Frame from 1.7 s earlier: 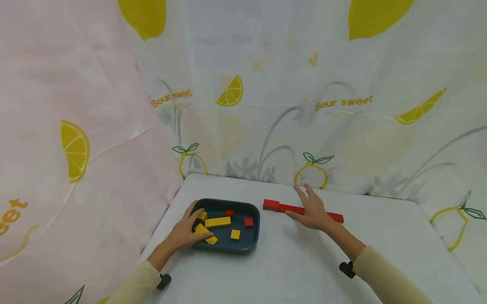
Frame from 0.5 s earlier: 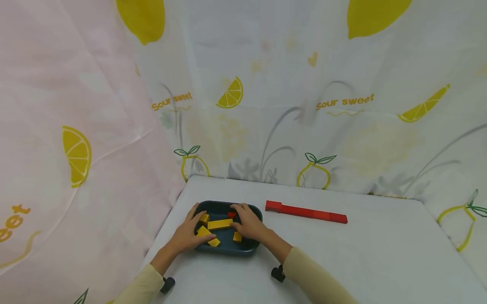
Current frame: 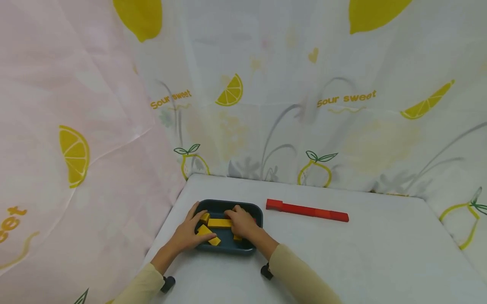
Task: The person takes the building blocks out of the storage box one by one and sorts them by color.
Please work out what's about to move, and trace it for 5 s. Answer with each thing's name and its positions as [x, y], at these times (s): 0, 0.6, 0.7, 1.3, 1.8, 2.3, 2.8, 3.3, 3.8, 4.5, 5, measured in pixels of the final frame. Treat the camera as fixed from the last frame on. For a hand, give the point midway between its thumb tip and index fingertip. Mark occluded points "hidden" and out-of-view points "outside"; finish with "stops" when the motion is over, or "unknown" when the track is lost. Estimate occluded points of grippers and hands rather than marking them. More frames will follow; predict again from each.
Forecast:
small red block: [231, 217] [230, 220] [230, 220] [230, 220] [227, 217] [227, 218] [227, 219] [227, 220] [241, 209] [270, 209] [308, 213]
right hand: [223, 221] [223, 222] [223, 222] [222, 221] [219, 220] [220, 220] [219, 221] [218, 223] [230, 211] [261, 211] [299, 215]

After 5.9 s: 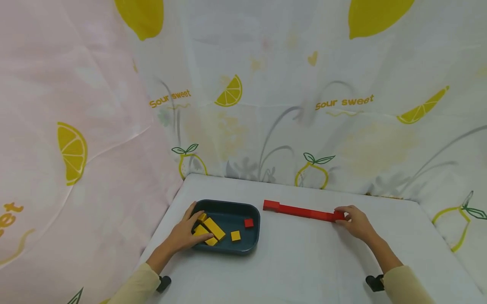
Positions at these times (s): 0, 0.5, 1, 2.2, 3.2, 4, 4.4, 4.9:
small red block: [339, 215] [350, 217] stops
right hand: [332, 218] [343, 220] [343, 222] [345, 219] [308, 209] [269, 217] [252, 218] [232, 221]

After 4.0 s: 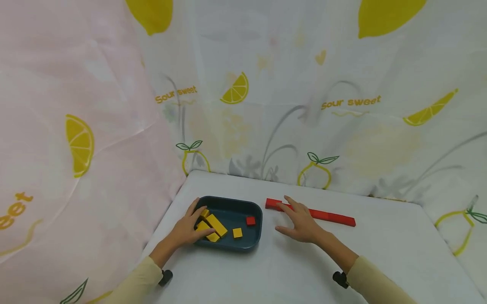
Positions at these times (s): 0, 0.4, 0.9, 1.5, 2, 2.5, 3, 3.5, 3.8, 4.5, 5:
small red block: [250, 221] [250, 221] [250, 221] hidden hidden [246, 221] [244, 217] [244, 216] [243, 215] [250, 209] [262, 211]
right hand: [272, 216] [254, 216] [235, 219] [233, 215] [242, 221] [241, 222] [236, 216] [237, 217] [235, 216] [241, 211] [253, 214]

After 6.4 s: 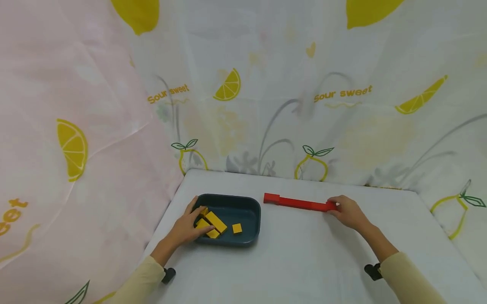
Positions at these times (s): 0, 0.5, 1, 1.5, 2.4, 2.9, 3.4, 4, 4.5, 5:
small red block: [331, 205] [352, 206] [360, 214] stops
right hand: [325, 208] [346, 210] [355, 215] [352, 215] [353, 214] [354, 215] [358, 212] [289, 210] [220, 224] [210, 227]

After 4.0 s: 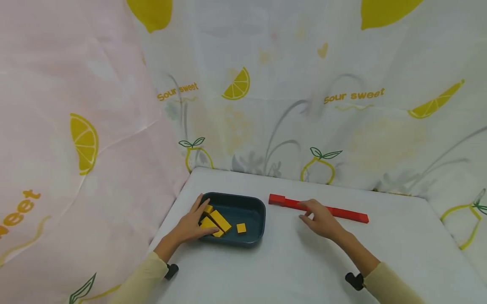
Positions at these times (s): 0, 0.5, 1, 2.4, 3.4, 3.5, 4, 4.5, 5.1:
long yellow block: [221, 221] [221, 221] [220, 221] [221, 218] [225, 206] [230, 206] [251, 207] [281, 215] [285, 224]
right hand: [294, 212] [225, 223] [214, 225] [217, 222] [220, 209] [225, 208] [246, 208] [276, 216] [281, 226]

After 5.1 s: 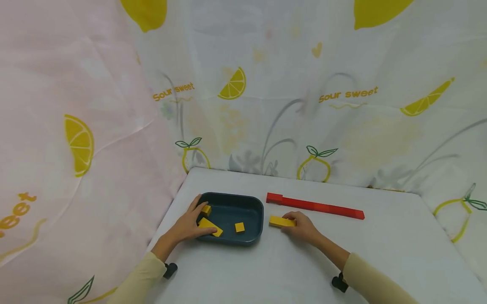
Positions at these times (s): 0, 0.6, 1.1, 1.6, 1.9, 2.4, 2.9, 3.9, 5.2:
right hand: [278, 224] [274, 224] [276, 222] [276, 223] [275, 223] [276, 223] [278, 222] [234, 213] [211, 229]

